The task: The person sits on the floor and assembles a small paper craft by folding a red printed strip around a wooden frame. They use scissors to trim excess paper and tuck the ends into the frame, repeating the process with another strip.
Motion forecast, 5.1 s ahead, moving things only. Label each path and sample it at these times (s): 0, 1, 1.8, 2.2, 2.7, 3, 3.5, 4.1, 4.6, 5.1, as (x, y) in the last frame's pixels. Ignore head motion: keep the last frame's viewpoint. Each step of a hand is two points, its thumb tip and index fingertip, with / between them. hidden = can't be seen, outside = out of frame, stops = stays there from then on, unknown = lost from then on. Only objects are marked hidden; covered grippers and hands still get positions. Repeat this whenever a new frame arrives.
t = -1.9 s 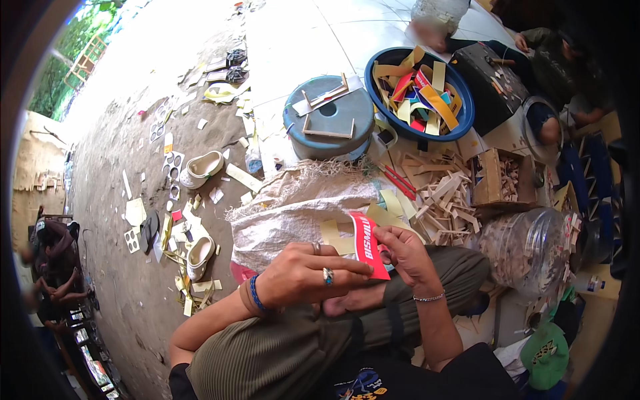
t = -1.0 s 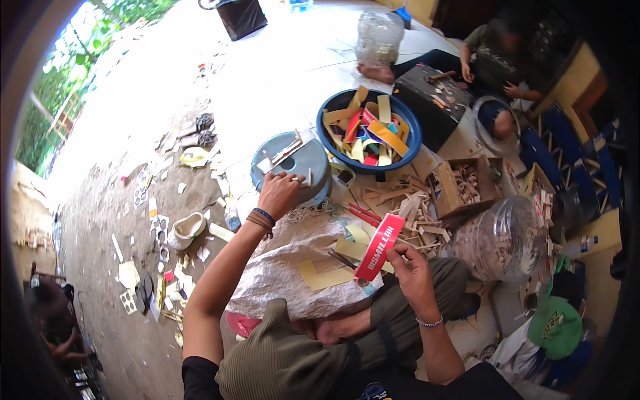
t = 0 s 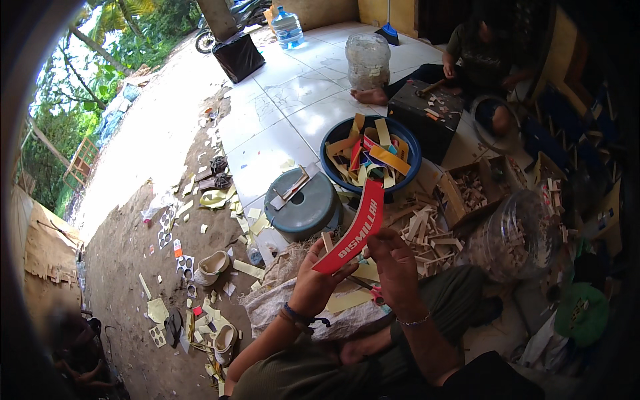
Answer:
red printed BISMILLAH strip: (360, 230) (349, 262) (345, 257) (347, 258) (348, 260) (344, 258) stops
left hand: (338, 254)/(335, 233) (341, 269)/(336, 241) (337, 268)/(336, 242) unknown
right hand: (371, 243)/(369, 233) (357, 257)/(357, 256) (355, 259)/(358, 264) (355, 259)/(357, 261) (355, 259)/(358, 261) (352, 259)/(358, 261) (351, 261)/(359, 262) stops

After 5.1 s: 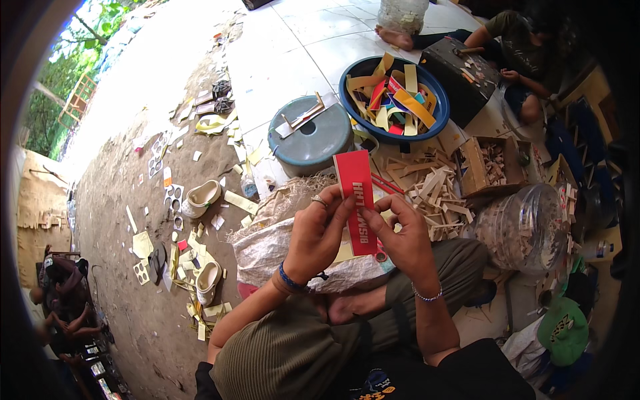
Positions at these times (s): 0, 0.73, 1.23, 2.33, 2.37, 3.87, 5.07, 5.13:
red printed BISMILLAH strip: (358, 203) (358, 212) (351, 207) (319, 192) (319, 192) (323, 189) stops
left hand: (350, 203)/(353, 191) (353, 201)/(356, 191) (345, 196)/(351, 189) (298, 178)/(304, 171) (298, 178)/(304, 171) (305, 174)/(314, 172) stops
right hand: (367, 214)/(372, 214) (363, 215)/(372, 216) (356, 223)/(365, 218) (357, 230)/(358, 218) (357, 231)/(357, 219) (359, 233)/(360, 216) (358, 233)/(357, 213) (358, 233)/(357, 212)

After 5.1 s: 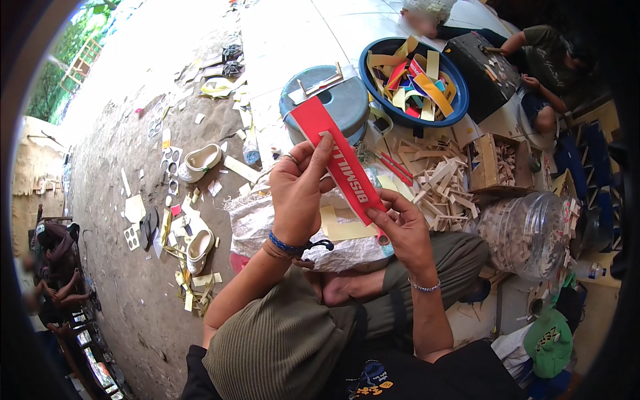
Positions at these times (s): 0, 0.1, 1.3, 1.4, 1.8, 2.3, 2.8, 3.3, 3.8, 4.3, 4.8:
red printed BISMILLAH strip: (338, 160) (339, 160) (341, 162) (341, 163) (343, 163) (343, 162) (344, 164) (346, 157) (348, 166) (347, 166) (362, 160)
small U-shaped wooden frame: hidden hidden hidden hidden hidden (332, 170) (334, 171) (335, 172) (337, 173) (334, 172) (348, 166)
left hand: (324, 141)/(331, 141) (324, 142)/(332, 141) (326, 144)/(333, 143) (326, 145)/(333, 144) (328, 146)/(334, 144) (326, 145)/(337, 143) (343, 152)/(339, 143) (350, 161)/(346, 147) (349, 160)/(344, 148) (348, 161)/(344, 149) (365, 174)/(364, 157)
right hand: (369, 212)/(369, 191) (368, 212)/(369, 190) (371, 216)/(371, 195) (372, 216)/(371, 196) (372, 217)/(370, 196) (371, 216)/(370, 195) (370, 224)/(371, 201) (394, 195)/(377, 196) (359, 203)/(361, 192) (357, 203)/(360, 193) (369, 192)/(367, 184)

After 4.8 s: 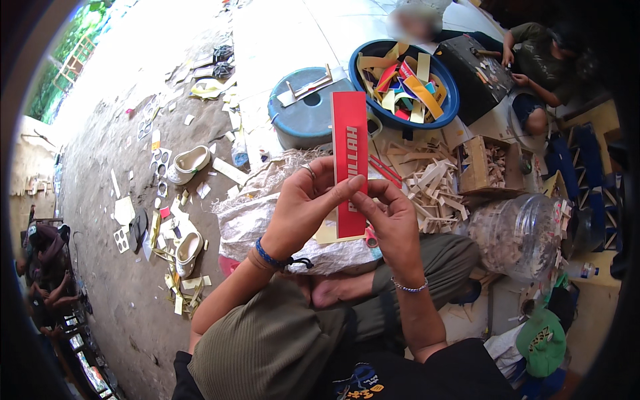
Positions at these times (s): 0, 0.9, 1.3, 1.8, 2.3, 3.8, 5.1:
red printed BISMILLAH strip: (350, 163) (375, 163) (372, 161) (367, 161) (367, 157) stops
small U-shaped wooden frame: (335, 169) (364, 157) (359, 154) hidden hidden hidden hidden
left hand: (352, 177)/(352, 160) (360, 207)/(362, 189) (357, 199)/(357, 188) (355, 192)/(357, 184) stops
right hand: (356, 195)/(355, 187) (402, 114)/(394, 113) (400, 111)/(394, 105) (394, 111)/(395, 104) (392, 108)/(396, 96) (391, 96)/(388, 92) (387, 95)/(386, 91)

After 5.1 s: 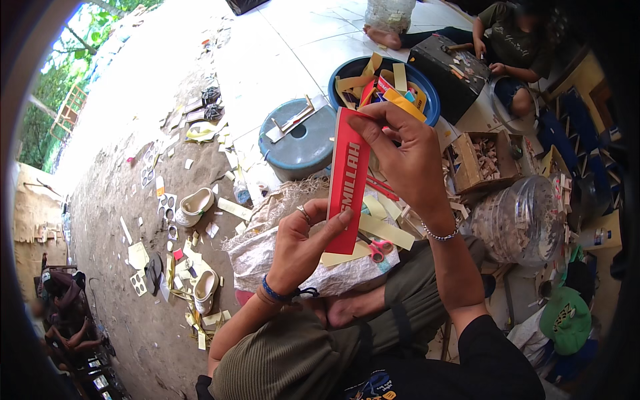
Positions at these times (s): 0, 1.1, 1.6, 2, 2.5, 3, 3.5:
left hand: (345, 216)/(347, 208) (346, 215)/(348, 207) (345, 214)/(349, 207) (345, 214)/(348, 207) (346, 221)/(345, 213) (348, 227)/(347, 218) (325, 222)/(326, 209)
right hand: (355, 122)/(355, 117) (355, 119)/(355, 118) (354, 119)/(354, 115) (354, 119)/(354, 117) (354, 126)/(350, 126) (360, 130)/(355, 134) (417, 129)/(412, 113)

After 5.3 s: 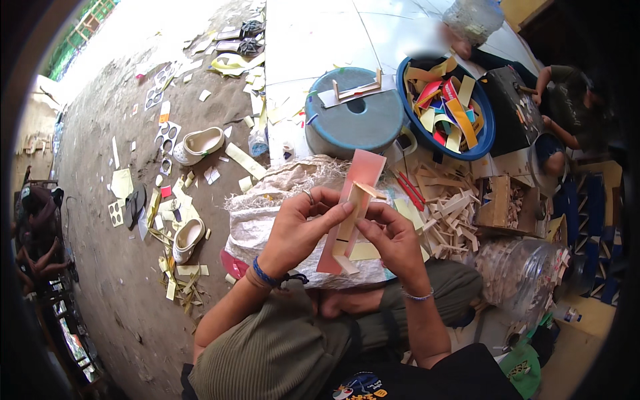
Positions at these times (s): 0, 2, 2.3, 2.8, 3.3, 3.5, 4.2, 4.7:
red printed BISMILLAH strip: (351, 212) (327, 164) stops
small U-shaped wooden frame: (350, 220) (327, 167) (326, 164) (321, 164) (321, 162) (321, 162) (324, 162) (328, 164)
red-handled craft knife: (411, 186) (386, 159) (375, 153) (366, 152) (365, 149) (365, 146) (370, 147) (374, 151)
left hand: (347, 208)/(348, 203) (331, 146)/(317, 148) (330, 144)/(317, 145) (327, 143)/(314, 143) (328, 141)/(315, 142) (327, 142)/(315, 143) (330, 143)/(317, 142) (330, 147)/(318, 147)
right hand: (359, 222)/(354, 209) (392, 174)/(393, 161) (382, 167)/(382, 154) (377, 165)/(379, 157) (375, 161)/(379, 155) (373, 159)/(379, 155) (378, 159)/(385, 154) (382, 161)/(388, 156)

